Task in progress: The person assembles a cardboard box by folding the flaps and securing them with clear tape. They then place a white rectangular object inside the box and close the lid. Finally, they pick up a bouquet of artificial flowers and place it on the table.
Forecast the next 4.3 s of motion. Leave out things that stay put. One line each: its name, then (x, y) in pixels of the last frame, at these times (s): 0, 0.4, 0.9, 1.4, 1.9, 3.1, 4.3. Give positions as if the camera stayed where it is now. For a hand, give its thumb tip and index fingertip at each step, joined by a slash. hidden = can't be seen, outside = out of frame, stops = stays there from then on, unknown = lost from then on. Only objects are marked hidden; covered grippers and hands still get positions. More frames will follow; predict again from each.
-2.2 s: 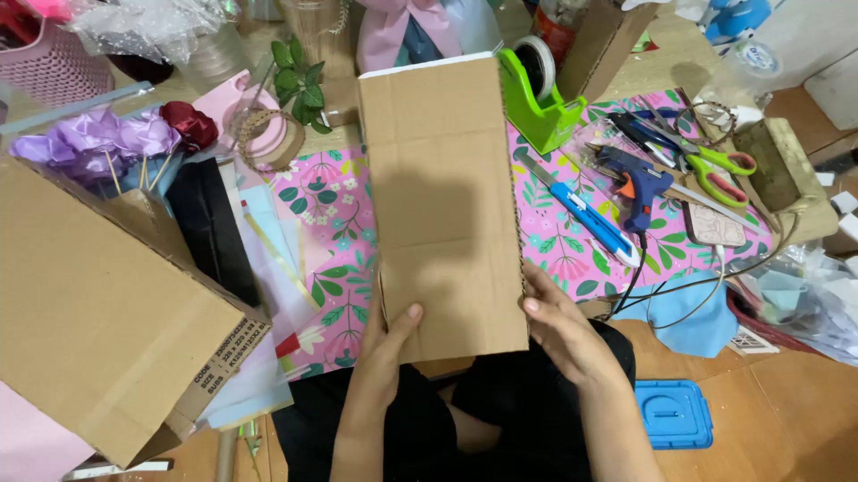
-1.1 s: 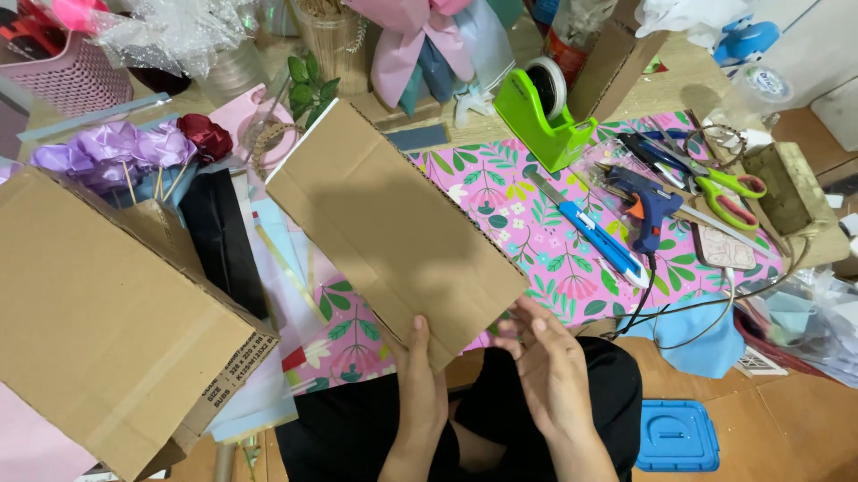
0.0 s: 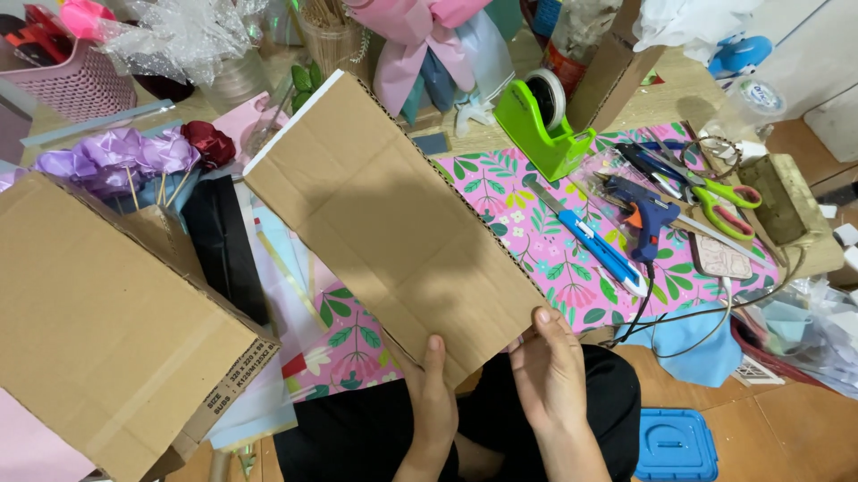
long brown cardboard box: (394, 228) (408, 232) (457, 282) (487, 272) (443, 266) (474, 283) (412, 232)
left hand: (433, 338)/(383, 311) (423, 333)/(373, 308) (404, 364)/(380, 284) (405, 362)/(437, 259) (529, 289)/(491, 212) (516, 215)/(496, 184) (530, 203)/(510, 167)
right hand: (537, 313)/(538, 321) (532, 335)/(528, 341) (635, 315)/(621, 298) (650, 290)/(640, 277) (532, 194)/(527, 176) (601, 251)/(567, 241) (568, 126)/(571, 116)

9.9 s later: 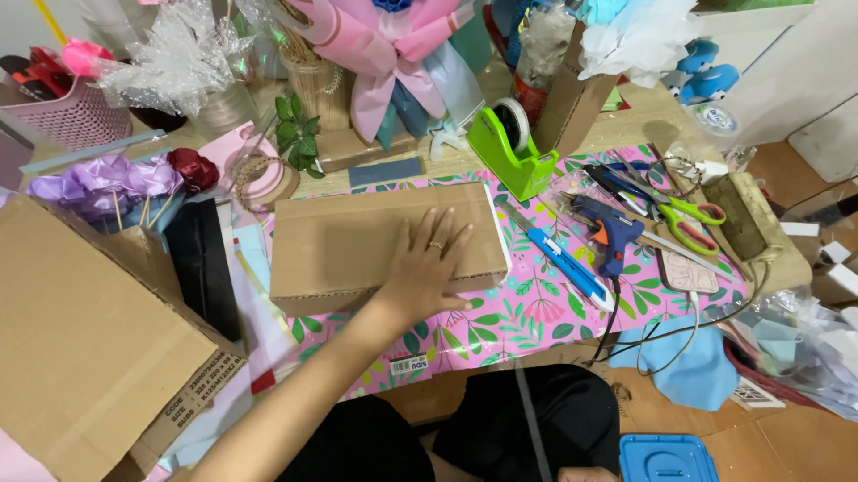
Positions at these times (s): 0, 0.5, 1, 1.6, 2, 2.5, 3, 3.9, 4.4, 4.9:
long brown cardboard box: (386, 248) (386, 246) (391, 241) (389, 227) (385, 216) (378, 198) (377, 194) (416, 279) stops
strip of clear tape: hidden hidden (558, 426) (580, 405) (565, 391) (549, 367) (555, 362) (574, 366) (557, 348) (547, 336)
left hand: (468, 308)/(470, 230) (478, 277)/(463, 219) (487, 249)/(461, 202) (486, 215)/(452, 195) (473, 177)/(454, 173) (471, 168)/(492, 142) (465, 220)/(492, 138) (509, 225)/(502, 187) (498, 222)/(495, 224) (485, 223)/(496, 209)

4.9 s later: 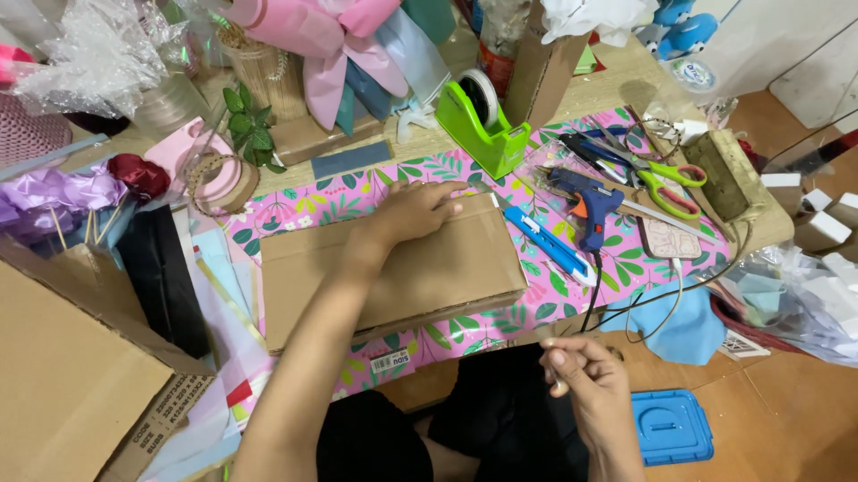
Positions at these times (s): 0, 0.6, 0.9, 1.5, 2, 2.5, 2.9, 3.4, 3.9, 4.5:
long brown cardboard box: (391, 268) (392, 272) (391, 273) (392, 274) (392, 274) (392, 279) (384, 276) (371, 262) (366, 275) (368, 258)
strip of clear tape: (528, 315) (497, 297) (493, 287) (493, 282) (495, 279) (502, 284) (503, 269) (492, 231) (488, 220) (487, 215)
left hand: (457, 203)/(469, 187) (452, 205)/(469, 190) (452, 205)/(473, 195) (453, 212)/(452, 192) (452, 212)/(452, 202) (453, 210)/(453, 205) (471, 210)/(442, 206) (477, 282)/(478, 192) (471, 260)/(481, 170) (480, 252)/(477, 164)
right hand: (554, 353)/(548, 342) (506, 335)/(512, 344) (499, 323)/(519, 331) (500, 314)/(513, 301) (501, 312)/(514, 301) (510, 313)/(521, 303) (510, 301)/(523, 291) (500, 257)/(514, 250) (507, 237)/(518, 223) (497, 235)/(506, 216)

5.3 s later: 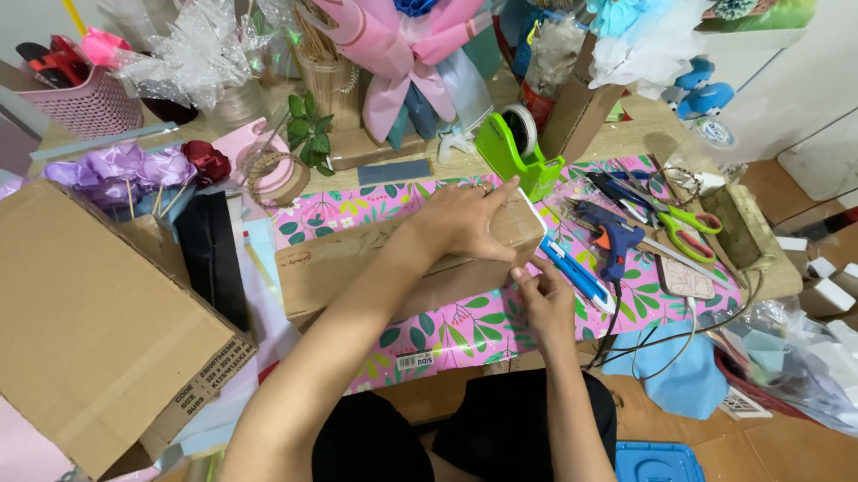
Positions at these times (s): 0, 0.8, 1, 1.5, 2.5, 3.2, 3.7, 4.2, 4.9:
long brown cardboard box: (409, 261) (416, 263) (424, 263) (424, 241) (398, 242) hidden hidden (479, 304) (550, 288)
strip of clear tape: hidden hidden hidden hidden hidden hidden hidden (535, 142) (566, 221)
left hand: (515, 260)/(514, 183) (299, 319)/(317, 313) (302, 303)/(309, 289) (364, 351)/(366, 351) (417, 342)/(412, 321) unknown
right hand: (518, 272)/(525, 258) (546, 225)/(554, 206) (547, 222)/(548, 210) (556, 212)/(536, 214) (542, 182)/(573, 157) (536, 175)/(548, 163) (535, 160)/(543, 150) (539, 147)/(548, 136) (620, 249)/(652, 245)

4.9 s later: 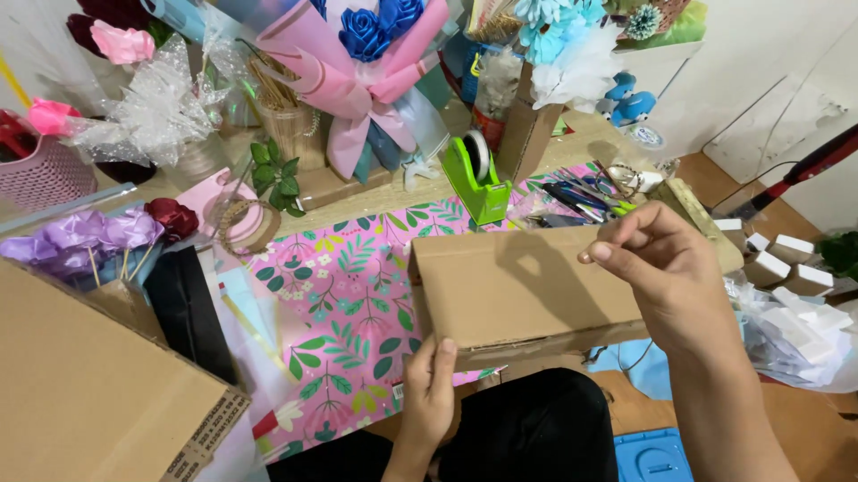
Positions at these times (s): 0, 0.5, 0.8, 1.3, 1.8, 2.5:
long brown cardboard box: (536, 295) (662, 280) (672, 289) (672, 299) (684, 309) (641, 360)
strip of clear tape: (543, 230) (612, 342) (607, 345) (569, 331) (563, 328) (554, 342)
left hand: (447, 342)/(464, 346) (570, 320)/(567, 350) (574, 324)/(574, 355) (564, 330)/(574, 356) (552, 327)/(570, 350) (555, 358)/(549, 387)
right hand: (595, 249)/(622, 242) (684, 397)/(721, 397) (663, 433)/(690, 436) (587, 401)/(609, 400) (573, 382)/(587, 358) outside/(657, 469)

